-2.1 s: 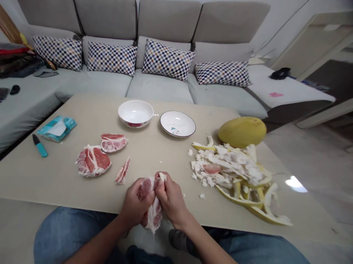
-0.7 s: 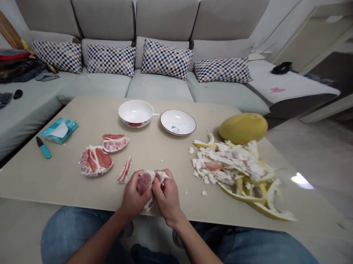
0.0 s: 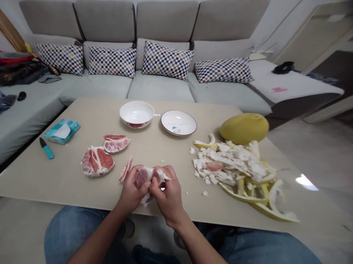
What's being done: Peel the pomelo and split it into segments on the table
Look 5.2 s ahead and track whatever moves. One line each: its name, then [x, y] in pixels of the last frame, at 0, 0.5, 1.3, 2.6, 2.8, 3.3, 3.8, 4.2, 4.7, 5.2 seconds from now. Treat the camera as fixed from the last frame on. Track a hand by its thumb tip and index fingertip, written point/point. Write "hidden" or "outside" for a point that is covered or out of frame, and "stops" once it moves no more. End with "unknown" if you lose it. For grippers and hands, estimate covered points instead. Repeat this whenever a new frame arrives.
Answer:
peeled pink pomelo piece: [146, 182] [149, 184] [152, 187] [146, 179] [147, 179] [143, 177] [158, 191] [152, 184] [152, 184] [154, 198]
pink pomelo segment: hidden hidden hidden [182, 183] [184, 184] [187, 180] [172, 159] [144, 147] [140, 154] [140, 154]
left hand: [150, 180]/[146, 169] [156, 189]/[154, 174] [154, 190]/[154, 177] [141, 173]/[141, 165] [141, 173]/[139, 162] [136, 171]/[133, 160] [160, 189]/[155, 182] [152, 182]/[151, 175] [149, 176]/[155, 177] [146, 177]/[156, 211]
right hand: [155, 177]/[151, 173] [153, 189]/[154, 173] [158, 190]/[159, 180] [176, 178]/[172, 175] [183, 179]/[176, 176] [182, 182]/[180, 172] [171, 152]/[169, 154] [140, 144]/[143, 145] [161, 168]/[154, 158] [158, 210]/[154, 188]

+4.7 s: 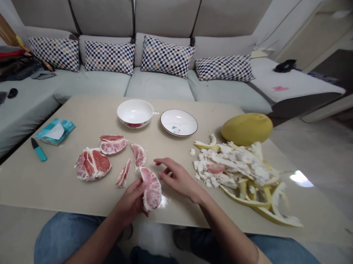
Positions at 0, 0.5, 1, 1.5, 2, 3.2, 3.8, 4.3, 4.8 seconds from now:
peeled pink pomelo piece: [151, 189] [153, 206] [157, 200] [156, 200] [160, 203] [164, 209] [162, 195] [160, 196] [163, 197]
left hand: [148, 182]/[153, 182] [145, 183]/[155, 219] [160, 207]/[160, 194] [157, 212]/[159, 197] [158, 222]/[159, 187] [162, 226]/[164, 190] [160, 205]/[160, 185] [157, 198]/[159, 192] [160, 201]/[161, 189]
right hand: [160, 172]/[153, 161] [157, 219]/[152, 195] [159, 210]/[154, 195] [162, 217]/[152, 198] [160, 218]/[157, 200] [171, 197]/[169, 193] [161, 198]/[156, 192] [157, 204]/[154, 193] [162, 206]/[159, 198]

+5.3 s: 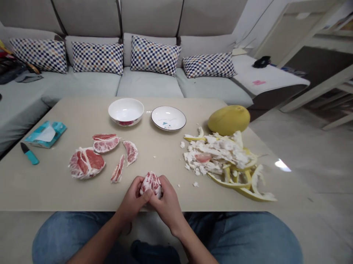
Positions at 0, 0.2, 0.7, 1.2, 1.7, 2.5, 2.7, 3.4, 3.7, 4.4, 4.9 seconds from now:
peeled pink pomelo piece: [151, 185] [149, 188] [149, 191] [150, 194] [153, 182] [152, 191] [154, 193] [158, 199] [159, 196] [158, 202] [144, 181]
left hand: [153, 187]/[151, 184] [153, 191]/[148, 188] [149, 195]/[149, 191] [148, 190]/[150, 184] [157, 196]/[149, 174] [154, 199]/[154, 181] [154, 198]/[156, 182] [148, 201]/[156, 183] [148, 196]/[155, 180] [148, 206]/[158, 185] [142, 186]/[143, 176]
right hand: [150, 190]/[152, 189] [150, 195]/[150, 192] [153, 199]/[154, 200] [157, 198]/[152, 195] [155, 183]/[151, 174] [157, 185]/[152, 180] [158, 185]/[153, 181] [167, 183]/[158, 188] [168, 180]/[159, 183] [166, 192]/[158, 189] [186, 176]/[185, 177]

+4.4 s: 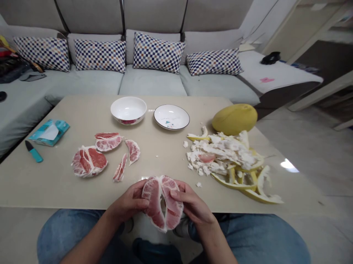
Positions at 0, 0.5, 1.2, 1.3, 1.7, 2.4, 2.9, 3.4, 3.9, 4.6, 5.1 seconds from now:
peeled pink pomelo piece: [161, 202] [147, 181] [138, 172] [138, 171] [148, 178] [147, 178] [145, 180] [144, 175] [135, 165] [125, 165] [125, 165]
pink pomelo segment: [133, 151] [133, 151] [133, 151] [133, 151] [133, 151] [133, 151] [130, 149] [135, 141] [141, 164] [134, 162] [134, 162]
pink pomelo segment: hidden [183, 181] [196, 169] [198, 169] [172, 158] [138, 139] [138, 139] [138, 139] [138, 139] [138, 140] [143, 147]
left hand: [150, 206]/[160, 185] [145, 186]/[146, 176] [138, 173]/[134, 161] [136, 171]/[129, 159] [146, 181]/[142, 179] [142, 188]/[148, 179] [140, 188]/[145, 184] [138, 188]/[141, 186] [137, 181]/[141, 169] [148, 194]/[149, 194] [124, 184]/[119, 167]
right hand: [169, 193]/[161, 189] [190, 176]/[189, 177] [203, 168]/[200, 167] [204, 169]/[201, 167] [172, 159]/[173, 155] [144, 149]/[141, 144] [132, 162]/[130, 148] [134, 148]/[138, 135] [140, 170]/[141, 163] [140, 146]/[142, 135] [145, 151]/[145, 147]

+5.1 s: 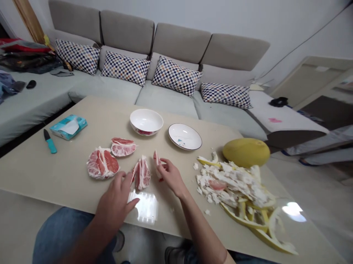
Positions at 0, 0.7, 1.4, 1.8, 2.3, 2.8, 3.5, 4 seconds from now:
peeled pink pomelo piece: [140, 174] [137, 163] stops
pink pomelo segment: [146, 172] [142, 163] stops
pink pomelo segment: [157, 159] [148, 163] stops
thin pomelo segment: [133, 174] [133, 165] stops
red-fleshed pomelo wedge: [124, 147] [124, 147] [124, 147] [121, 147] [123, 141] [170, 201] [168, 220] [166, 220]
left hand: [134, 194]/[133, 174] [135, 178]/[136, 161] [136, 182]/[140, 172] [132, 181]/[138, 173] [127, 176]/[131, 167] [163, 229]/[160, 180] [167, 211]/[166, 194] [164, 208]/[163, 195]
right hand: [159, 164]/[158, 159] [140, 179]/[147, 159] [139, 154]/[140, 141] [122, 151]/[127, 138] [125, 144]/[127, 132] [177, 196]/[174, 175] [173, 211]/[169, 197] [166, 208]/[165, 202]

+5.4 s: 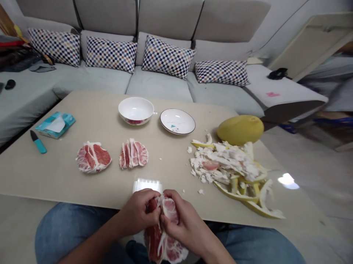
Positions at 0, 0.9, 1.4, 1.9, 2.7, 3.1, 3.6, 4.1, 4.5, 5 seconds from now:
red-fleshed pomelo wedge: [164, 229] [162, 212] [161, 212] [166, 198] [165, 192] [181, 185] [180, 184] [195, 180] [178, 177] [180, 176]
torn red pomelo segment: hidden hidden hidden [152, 195] [146, 190] [142, 187] [139, 185] [126, 179] [120, 171] [126, 176]
left hand: [157, 211]/[162, 203] [162, 198]/[162, 193] [157, 197]/[158, 195] [149, 181]/[152, 179] [144, 180]/[142, 173] [139, 179]/[135, 171] [137, 175]/[136, 172] [127, 169]/[125, 163] [117, 160]/[119, 156] [122, 166]/[127, 161]
right hand: [164, 217]/[159, 200] [164, 202]/[161, 186] [163, 200]/[162, 187] [183, 185]/[183, 175] [184, 179]/[186, 173] [190, 175]/[193, 171] [189, 174]/[195, 170] [201, 172]/[201, 172] [183, 166]/[186, 162] [147, 188]/[146, 174]

